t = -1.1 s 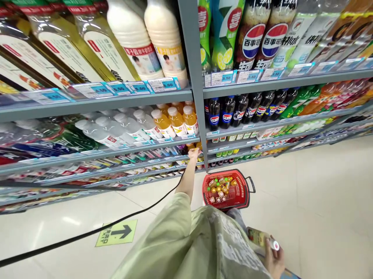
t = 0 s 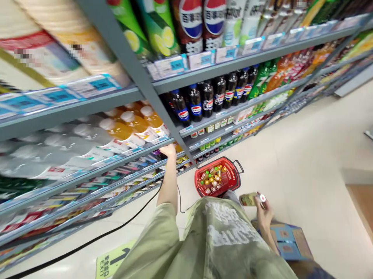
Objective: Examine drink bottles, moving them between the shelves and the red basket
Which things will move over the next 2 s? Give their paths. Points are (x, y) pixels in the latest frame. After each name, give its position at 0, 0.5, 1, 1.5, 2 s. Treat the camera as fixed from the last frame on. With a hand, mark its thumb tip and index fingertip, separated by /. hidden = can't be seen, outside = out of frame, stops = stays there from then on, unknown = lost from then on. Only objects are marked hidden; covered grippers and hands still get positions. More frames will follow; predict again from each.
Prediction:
white-capped bottle with pale yellow label: (252, 200) (233, 170) (228, 162) (239, 163) (241, 163)
right hand: (256, 197)/(257, 194) (245, 160)/(241, 160) (232, 150)/(232, 151) (234, 152)/(241, 151) (237, 149)/(240, 150)

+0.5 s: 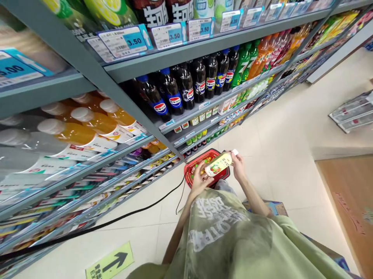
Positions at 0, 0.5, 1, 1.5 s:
white-capped bottle with pale yellow label: (220, 164) (215, 156) (226, 156) (228, 156)
left hand: (213, 177)/(205, 162) (205, 166)/(213, 162) (220, 163)/(233, 162) unknown
right hand: (231, 153)/(227, 152) (217, 144)/(218, 145) (220, 145)/(227, 144) (223, 143)/(226, 142)

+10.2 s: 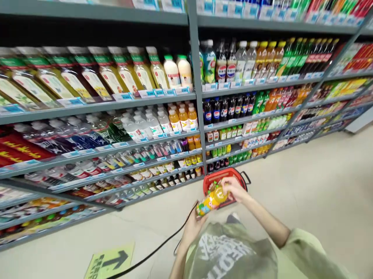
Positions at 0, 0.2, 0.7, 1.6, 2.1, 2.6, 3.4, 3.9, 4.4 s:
orange Qoo bottle with yellow cap: (212, 200) (216, 197) (221, 209) (222, 194) (231, 193) (241, 200) (254, 216) (252, 212) (250, 209)
left hand: (207, 215)/(199, 200) (208, 213)/(205, 204) (210, 216)/(214, 208) (215, 206)/(217, 204) (224, 209)/(221, 195) (233, 214)/(228, 201) (246, 237)/(246, 226) (245, 239)/(245, 221) (247, 237)/(243, 209)
right hand: (223, 192)/(224, 189) (227, 190)/(227, 185) (228, 199)/(229, 196) (300, 195)/(304, 177) (312, 196)/(313, 189) (273, 193)/(261, 178) (256, 201)/(257, 188) (250, 197)/(254, 195) (248, 195)/(249, 192)

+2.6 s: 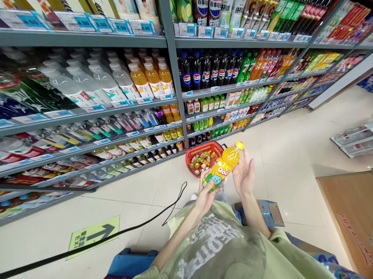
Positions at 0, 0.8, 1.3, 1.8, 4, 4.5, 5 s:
orange Qoo bottle with yellow cap: (223, 167) (234, 178) (232, 175) (230, 173) hidden (223, 174) (223, 173)
left hand: (214, 180)/(209, 169) (226, 196)/(226, 187) (224, 198)/(225, 184) (226, 196)/(224, 174) unknown
right hand: (253, 156)/(242, 145) (237, 165)/(238, 155) (231, 163)/(234, 162) (229, 161)/(229, 159) unknown

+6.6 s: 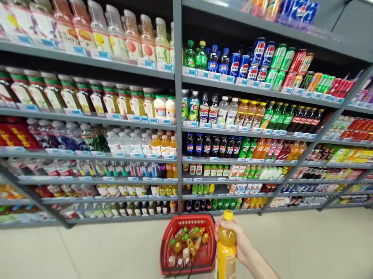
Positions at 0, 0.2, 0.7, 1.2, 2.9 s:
orange Qoo bottle with yellow cap: (227, 250) (229, 261) (243, 257) (238, 246) (262, 248)
left hand: (227, 274)/(234, 248) outside/(233, 268) outside (234, 274)/(222, 248) (246, 252)/(250, 260)
right hand: (222, 223)/(221, 225) (223, 223)/(223, 225) (247, 217)/(244, 221) (250, 218)/(245, 218) (273, 234)/(273, 234)

